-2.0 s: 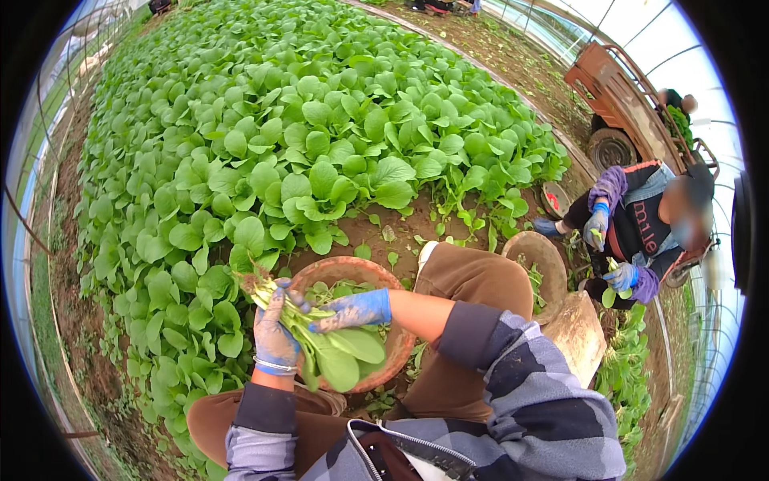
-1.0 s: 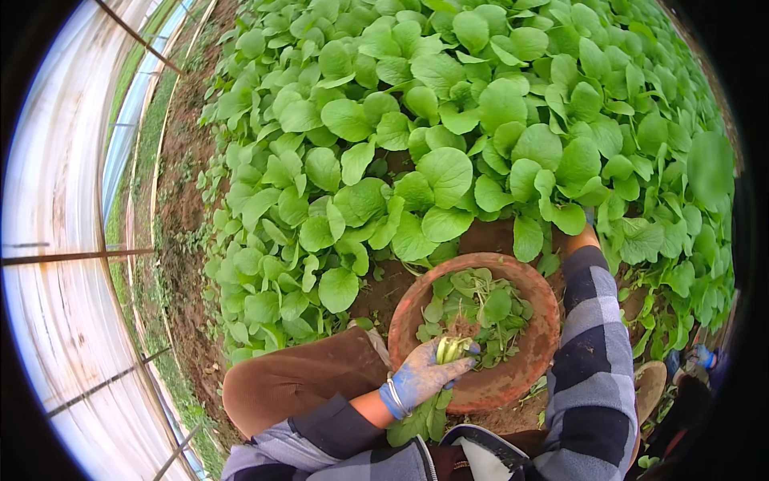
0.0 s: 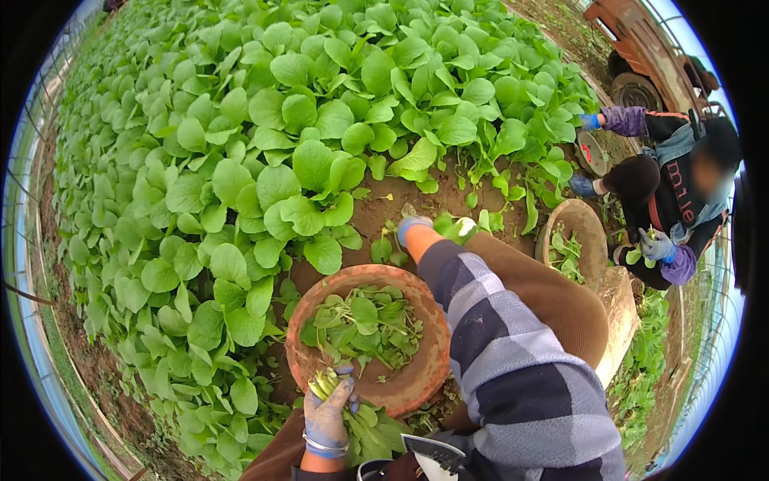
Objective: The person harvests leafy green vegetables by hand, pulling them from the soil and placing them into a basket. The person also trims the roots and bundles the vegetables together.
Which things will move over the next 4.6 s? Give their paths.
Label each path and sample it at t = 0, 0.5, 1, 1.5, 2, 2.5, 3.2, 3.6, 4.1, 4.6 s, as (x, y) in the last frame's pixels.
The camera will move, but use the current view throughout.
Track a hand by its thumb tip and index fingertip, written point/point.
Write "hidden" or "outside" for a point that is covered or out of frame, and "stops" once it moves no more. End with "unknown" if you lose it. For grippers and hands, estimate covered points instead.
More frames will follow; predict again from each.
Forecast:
bundle of leafy greens: (348, 411) (324, 403) (322, 396) (326, 405) (344, 405) (320, 405) (333, 402) (337, 403) (337, 412) (295, 404)
leafy green plant: (447, 228) (350, 316) (355, 359) (348, 351) hidden hidden hidden hidden hidden hidden
leafy green plant: hidden hidden hidden hidden hidden hidden hidden (335, 234) (311, 223) (318, 330)
left hand: (348, 382)/(346, 371) (309, 374)/(303, 349) (342, 378)/(319, 361) (346, 381)/(323, 362) (313, 390)/(314, 360) (296, 379)/(295, 368) (332, 381)/(327, 368) (337, 386)/(330, 370) (335, 394)/(333, 381) (282, 377)/(271, 360)
right hand: (404, 234)/(404, 230) (319, 273)/(307, 267) (376, 285)/(365, 319) (346, 365)/(332, 329) (348, 380)/(335, 350) (334, 325)/(326, 316) (260, 275)/(256, 267) (274, 259)/(272, 251) (297, 259)/(296, 253) (308, 320)/(286, 302)

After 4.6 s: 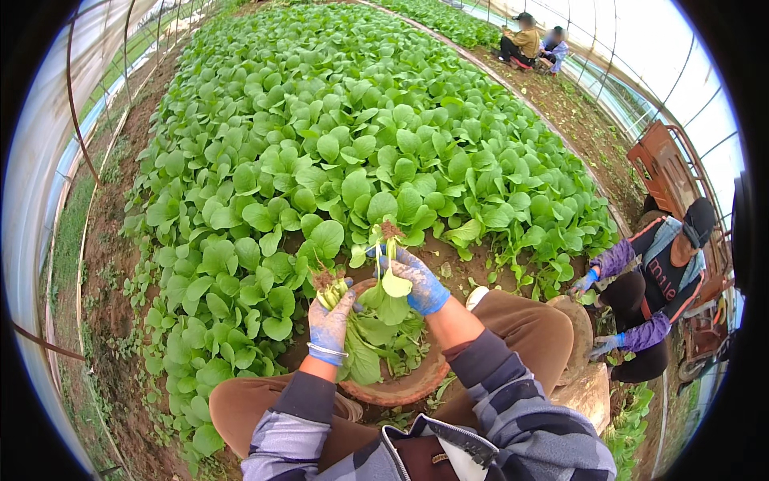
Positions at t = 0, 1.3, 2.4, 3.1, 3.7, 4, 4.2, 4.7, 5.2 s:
bundle of leafy greens: (344, 320) (358, 345) (340, 329) (362, 341) (368, 344) (379, 342) (375, 340) (373, 339) (369, 347)
leafy green plant: (389, 274) (396, 298) hidden hidden hidden hidden hidden hidden hidden
leafy green plant: hidden hidden hidden (398, 232) (408, 247) (398, 238) (399, 262) (423, 311) (393, 278)
left hand: (352, 292)/(348, 281) (382, 324)/(368, 304) (339, 302)/(330, 295) (369, 328)/(363, 319) (376, 329)/(371, 320) (389, 331)/(382, 318) (390, 327)/(384, 315) (376, 312)/(373, 301) (388, 318)/(380, 295)
right hand: (389, 263)/(379, 251) (455, 255)/(452, 252) (352, 306)/(350, 301) (372, 257)/(371, 250) (377, 268)/(377, 263) (383, 246)/(385, 242) (409, 244)/(393, 242) (421, 294)/(414, 295) (390, 270)/(380, 265)

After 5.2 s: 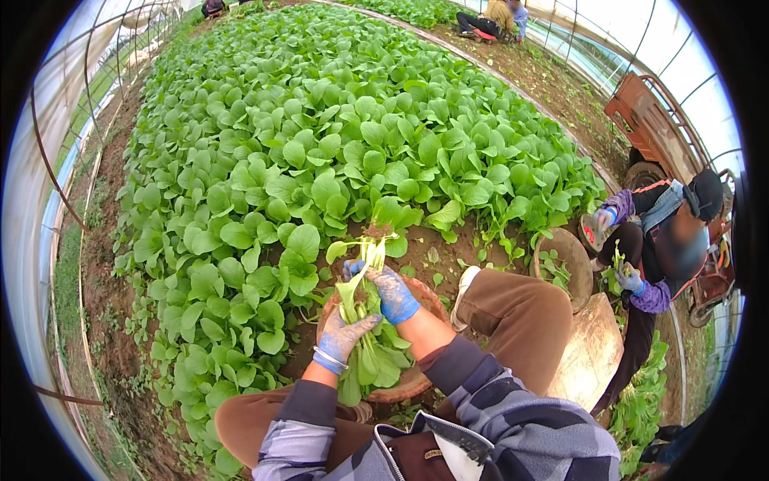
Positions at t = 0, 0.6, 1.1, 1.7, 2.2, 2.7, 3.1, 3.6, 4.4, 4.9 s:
bundle of leafy greens: (358, 349) (352, 344) (354, 348) (350, 342) (330, 322) (349, 337) (352, 336) (355, 339) (364, 340) (356, 338)
leafy green plant: (370, 277) (383, 291) (377, 290) hidden hidden hidden hidden hidden hidden hidden
leafy green plant: (388, 228) (388, 228) (388, 228) (388, 228) (388, 228) (421, 227) (429, 234) (435, 231) (412, 284) (378, 279)
left hand: (371, 317)/(361, 296) (369, 333)/(365, 306) (369, 329)/(364, 308) (346, 314)/(342, 293) (327, 304)/(320, 291) (356, 330)/(351, 314) (365, 329)/(357, 315) (370, 333)/(361, 320) (365, 317)/(363, 301) (366, 321)/(368, 301)
right hand: (365, 269)/(355, 265) (438, 184)/(414, 190) (387, 288)/(366, 274) (356, 323)/(353, 307) (346, 291)/(339, 289) (388, 237)/(391, 232) (394, 242)/(397, 238) (393, 242)/(396, 234) (393, 282)/(407, 279) (372, 278)/(359, 261)

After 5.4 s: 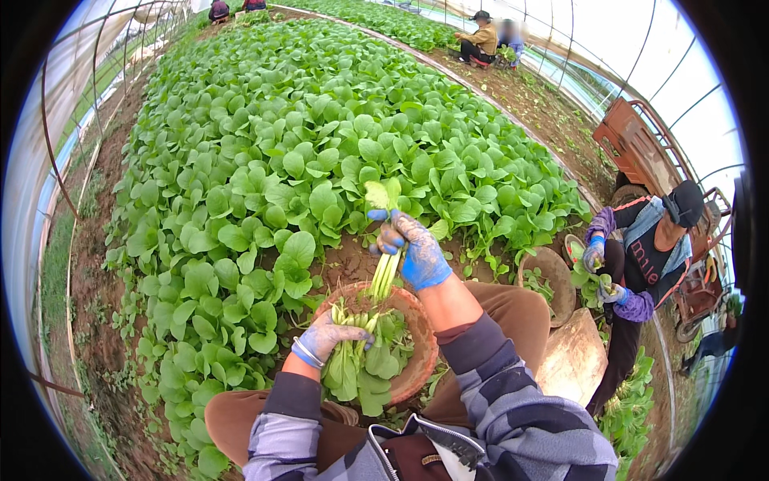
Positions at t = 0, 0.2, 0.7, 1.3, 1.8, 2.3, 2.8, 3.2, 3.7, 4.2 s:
bundle of leafy greens: (348, 346) (346, 348) (358, 358) (335, 328) (348, 332) (341, 333) (347, 332) (345, 335) (346, 330) (340, 327)
leafy green plant: (381, 295) (377, 296) (385, 312) (395, 301) (360, 317) hidden hidden hidden hidden hidden
leafy green plant: (432, 234) (432, 234) (432, 234) (432, 234) (432, 234) (432, 234) (432, 234) (432, 234) (451, 259) (356, 258)
left hand: (364, 336)/(368, 310) (360, 333)/(363, 309) (367, 342)/(380, 319) (338, 303)/(337, 289) (338, 304)/(323, 290) (330, 309)/(321, 293) (336, 311)/(330, 296) (341, 323)/(334, 313) (345, 320)/(336, 313) (339, 313)/(334, 296)
right hand: (401, 213)/(377, 215) (437, 200)/(418, 195) (401, 270)/(361, 273) (391, 278)/(371, 262) (351, 311)/(346, 290) (344, 342)/(340, 289) (358, 284)/(348, 273) (395, 255)/(397, 251) (421, 254)/(423, 254) (360, 258)/(344, 256)

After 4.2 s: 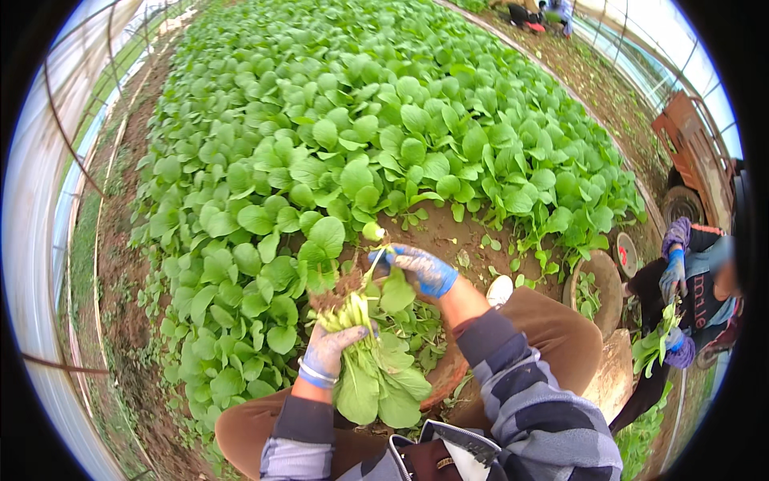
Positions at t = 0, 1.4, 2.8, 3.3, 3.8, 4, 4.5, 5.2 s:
bundle of leafy greens: (363, 346) (328, 364) (208, 354) (215, 357) (218, 350) (223, 350) (228, 348) (267, 377)
leafy green plant: hidden hidden (323, 246) (323, 246) (358, 253) (367, 274) (369, 299) (331, 332)
left hand: (363, 332)/(360, 308) (307, 339)/(311, 300) (166, 331)/(158, 321) (194, 339)/(190, 331) (204, 335)/(201, 327) (214, 336)/(207, 328) (215, 332)/(210, 321) (258, 360)/(252, 319)
right hand: (395, 262)/(377, 256) (332, 339)/(331, 323) (362, 344)/(359, 342) (305, 287)/(308, 286) (327, 264)/(330, 258) (323, 283)/(326, 277) (353, 268)/(356, 266) (342, 278)/(329, 258)

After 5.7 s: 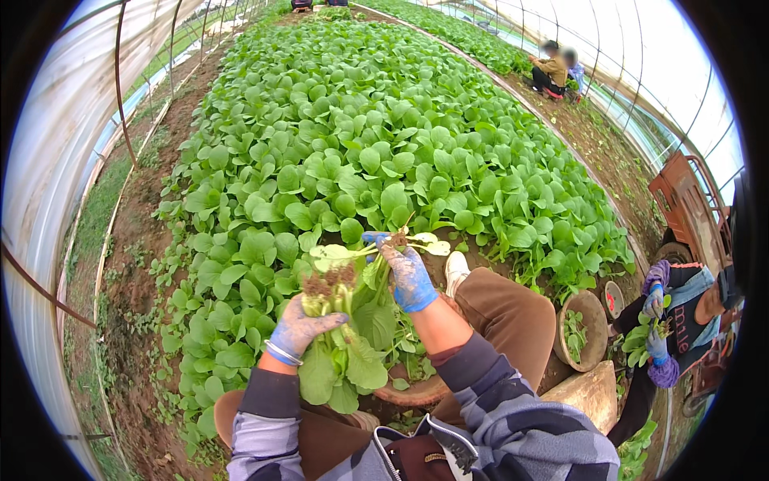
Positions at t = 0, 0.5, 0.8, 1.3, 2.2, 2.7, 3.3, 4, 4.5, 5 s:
bundle of leafy greens: (330, 331) (346, 339) (351, 341) (343, 347) (341, 323) (297, 318) (292, 306) (301, 308) (325, 324) (346, 335)
leafy green plant: hidden hidden hidden hidden hidden (339, 266) (340, 298) (362, 272) (373, 284) (352, 261)
left hand: (341, 319)/(334, 288) (360, 330)/(357, 303) (365, 336)/(365, 306) (347, 331)/(352, 302) (338, 303)/(331, 285) (284, 295)/(279, 279) (285, 292)/(282, 277) (297, 288)/(293, 265) (322, 301)/(317, 278) (356, 324)/(352, 296)
right hand: (381, 247)/(373, 237) (393, 213)/(386, 199) (434, 206)/(421, 196) (429, 286)/(409, 268) (357, 312)/(352, 284) (339, 323)/(331, 304) (326, 302)/(325, 303) (357, 255)/(352, 250) (363, 257)/(353, 251) (361, 241)/(355, 230)

